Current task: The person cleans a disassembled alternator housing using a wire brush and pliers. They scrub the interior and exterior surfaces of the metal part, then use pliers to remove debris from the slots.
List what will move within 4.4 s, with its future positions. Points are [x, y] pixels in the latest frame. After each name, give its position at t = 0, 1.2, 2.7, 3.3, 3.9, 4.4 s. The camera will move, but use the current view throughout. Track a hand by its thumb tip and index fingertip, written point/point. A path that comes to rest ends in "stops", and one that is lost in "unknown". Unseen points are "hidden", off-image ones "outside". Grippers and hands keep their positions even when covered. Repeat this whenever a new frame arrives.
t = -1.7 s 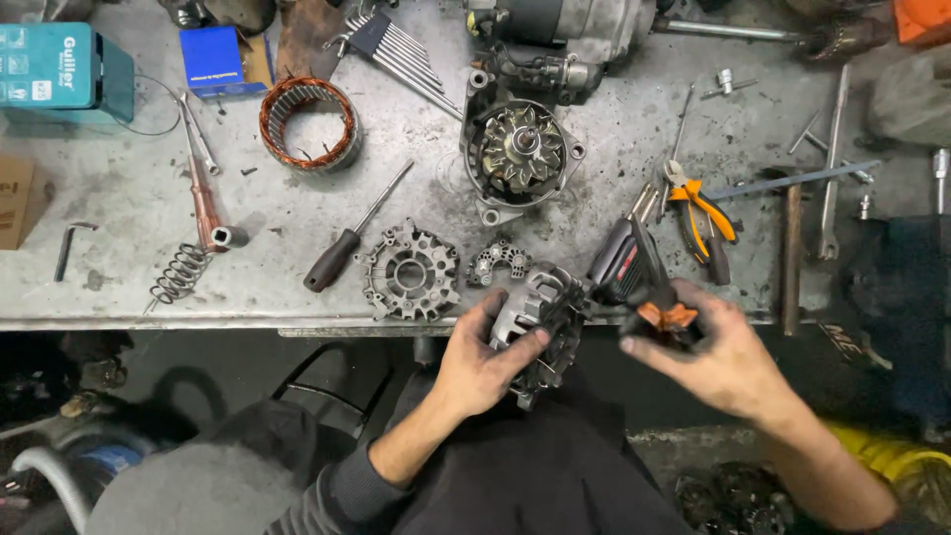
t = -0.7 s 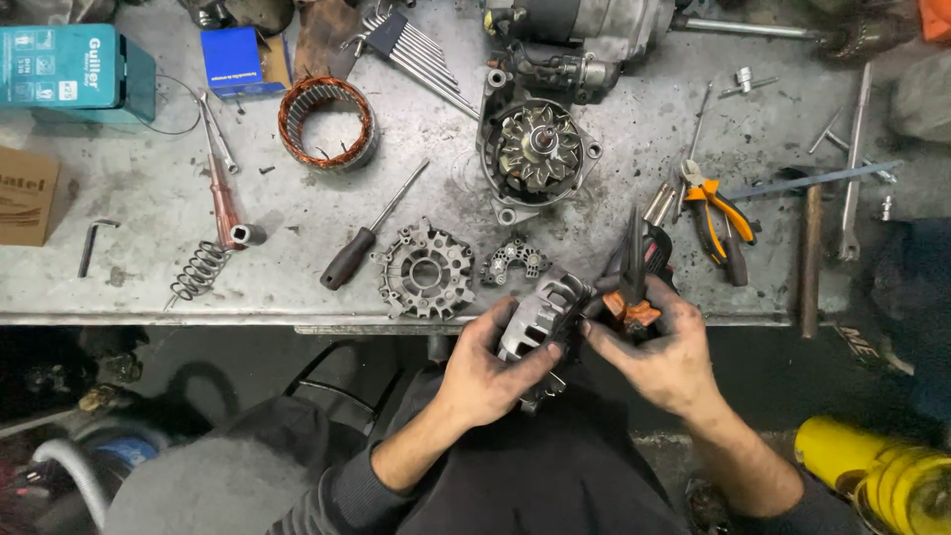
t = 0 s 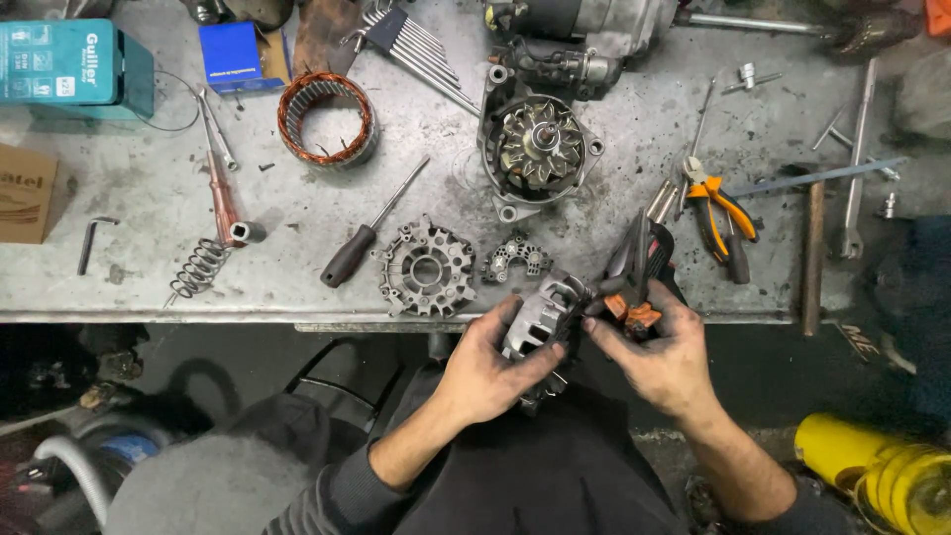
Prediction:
grey alternator housing with black rectifier: [547, 328] [559, 389] [550, 423] [542, 401] [540, 333] [577, 315]
long-nose pliers with orange and black handles: [635, 300] [611, 300] [644, 343] [692, 269] [754, 251] [814, 233]
blue-grey hacksaw blade: [817, 175] [817, 175] [817, 175] [817, 175] [817, 175] [831, 99]
left hand: [557, 354]/[551, 312] [516, 318]/[552, 328] [515, 345]/[539, 359] [512, 337]/[541, 349] [501, 286]/[525, 288] [532, 274]/[552, 274]
right hand: [594, 325]/[606, 300] [594, 329]/[603, 285] [655, 347]/[633, 314] [689, 291]/[697, 254] [761, 213]/[766, 184] [810, 121]/[800, 106]

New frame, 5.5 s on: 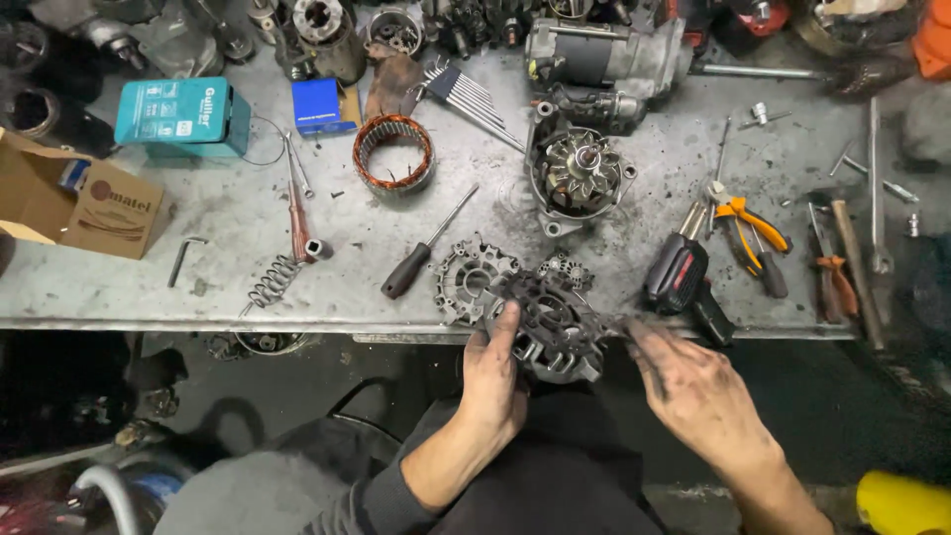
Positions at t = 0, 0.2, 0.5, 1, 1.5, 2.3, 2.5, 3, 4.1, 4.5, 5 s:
grey alternator housing with black rectifier: [550, 325] [542, 323] [534, 312] [543, 314] [536, 320] [543, 338] [550, 335] [546, 330] stops
blue-grey hacksaw blade: [691, 354] [710, 378] [703, 368] [706, 377] [689, 367] [673, 400] [677, 424] [694, 408] [611, 364] [605, 356] [605, 357]
left hand: [506, 307]/[515, 299] [512, 311]/[518, 298] [521, 323]/[521, 308] [555, 355]/[544, 325] [569, 388]/[533, 318] [542, 365]/[540, 328] [556, 370]/[552, 327] [554, 364]/[543, 321] [565, 375]/[551, 332] stops
right hand: [637, 355]/[637, 328] [604, 358]/[624, 347] [604, 355]/[630, 352] [617, 354]/[648, 373] [658, 335]/[658, 333] [666, 394]/[659, 391] [619, 382]/[633, 381] [601, 361]/[633, 382] [577, 374]/[575, 360] [576, 369]/[576, 355] [578, 368]/[579, 353]

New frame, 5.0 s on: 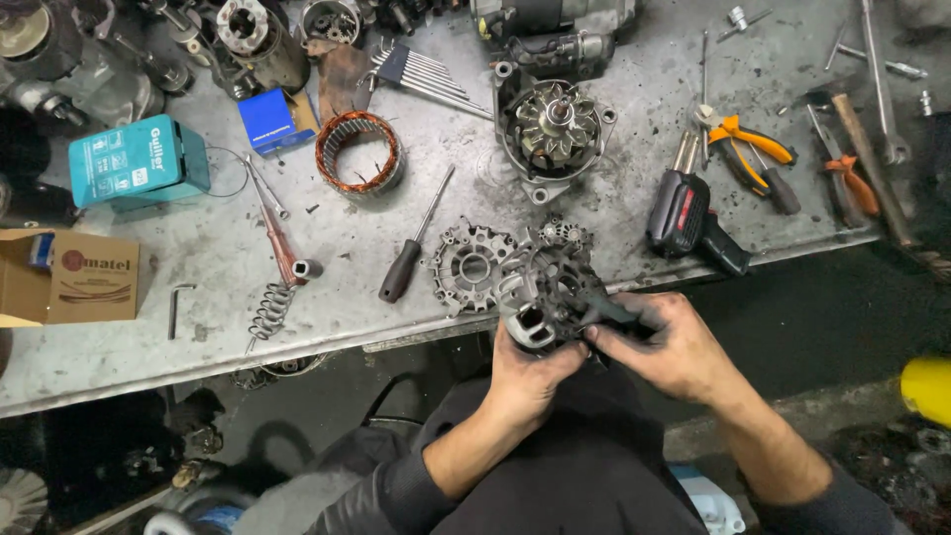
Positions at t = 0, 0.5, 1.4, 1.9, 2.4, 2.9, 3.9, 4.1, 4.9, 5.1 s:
grey alternator housing with black rectifier: [551, 300] [554, 303] [556, 305] [558, 307] [561, 306] [559, 307] [541, 294] [528, 290] [519, 287] [519, 287]
blue-grey hacksaw blade: [624, 317] [664, 346] [654, 353] [650, 355] [649, 356] [646, 345] [622, 357] [625, 351] stops
left hand: [583, 349]/[558, 304] [584, 359]/[557, 310] [582, 360]/[553, 308] [585, 360]/[560, 308] [584, 366]/[559, 311] [586, 365]/[561, 311] [579, 353]/[550, 306] [581, 351]/[544, 307] [572, 347]/[529, 305] [571, 348]/[528, 304]
right hand: [596, 337]/[594, 320] [625, 342]/[622, 322] [637, 351]/[632, 340] [633, 352]/[633, 343] [600, 361]/[600, 339] [617, 350]/[616, 324] [612, 354]/[608, 348] [613, 348]/[623, 329] stops

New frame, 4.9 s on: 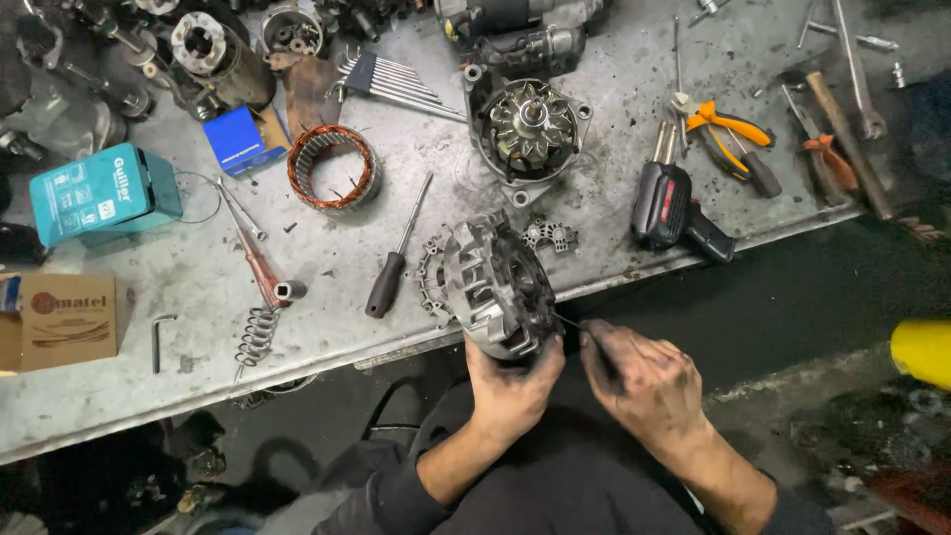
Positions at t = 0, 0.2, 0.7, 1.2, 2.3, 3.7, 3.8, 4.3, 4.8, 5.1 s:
grey alternator housing with black rectifier: [499, 287] [499, 286] [502, 289] [519, 299] [539, 284] [611, 253] [624, 248] [668, 259] [667, 298] [631, 356]
blue-grey hacksaw blade: [606, 342] [607, 341] [621, 319] [623, 330] [689, 332] [770, 89] stops
left hand: [558, 343]/[511, 304] [557, 344]/[510, 303] [549, 341]/[511, 303] [530, 350]/[510, 300] [545, 329]/[527, 281] [628, 282]/[596, 260] [624, 280]/[595, 257] [632, 276]/[642, 263] [621, 327]/[619, 268] [584, 330]/[566, 306]
right hand: [590, 338]/[598, 324] [594, 337]/[601, 321] [585, 318]/[598, 307] [583, 325]/[584, 306] [661, 305]/[647, 306] [696, 163]/[716, 122] [705, 166]/[722, 127] [704, 320]/[689, 246] [689, 319]/[693, 268] [693, 325]/[660, 311]

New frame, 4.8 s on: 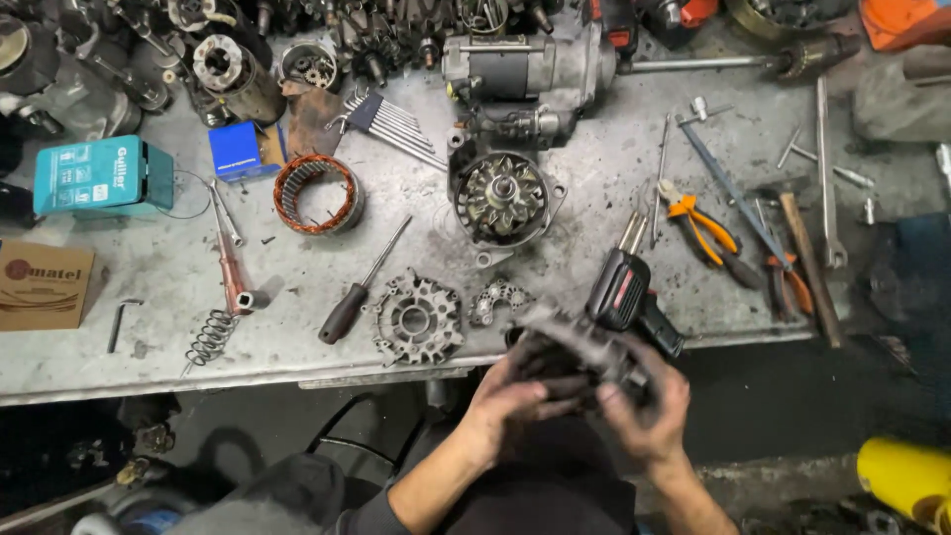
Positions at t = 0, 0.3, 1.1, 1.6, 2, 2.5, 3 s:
grey alternator housing with black rectifier: [582, 364] [544, 412] [532, 426] [544, 419] [549, 433] [561, 451] [559, 397]
left hand: [528, 384]/[544, 327] [501, 379]/[488, 353] [508, 394]/[517, 365] [504, 422]/[520, 393] [512, 447]/[524, 424] [515, 450]/[562, 434] [514, 389]/[524, 350]
right hand: [603, 387]/[616, 340] [610, 394]/[587, 373] [569, 414]/[573, 379] [550, 469]/[567, 451] [544, 492]/[576, 465] [559, 475]/[582, 432] [702, 341]/[735, 319]

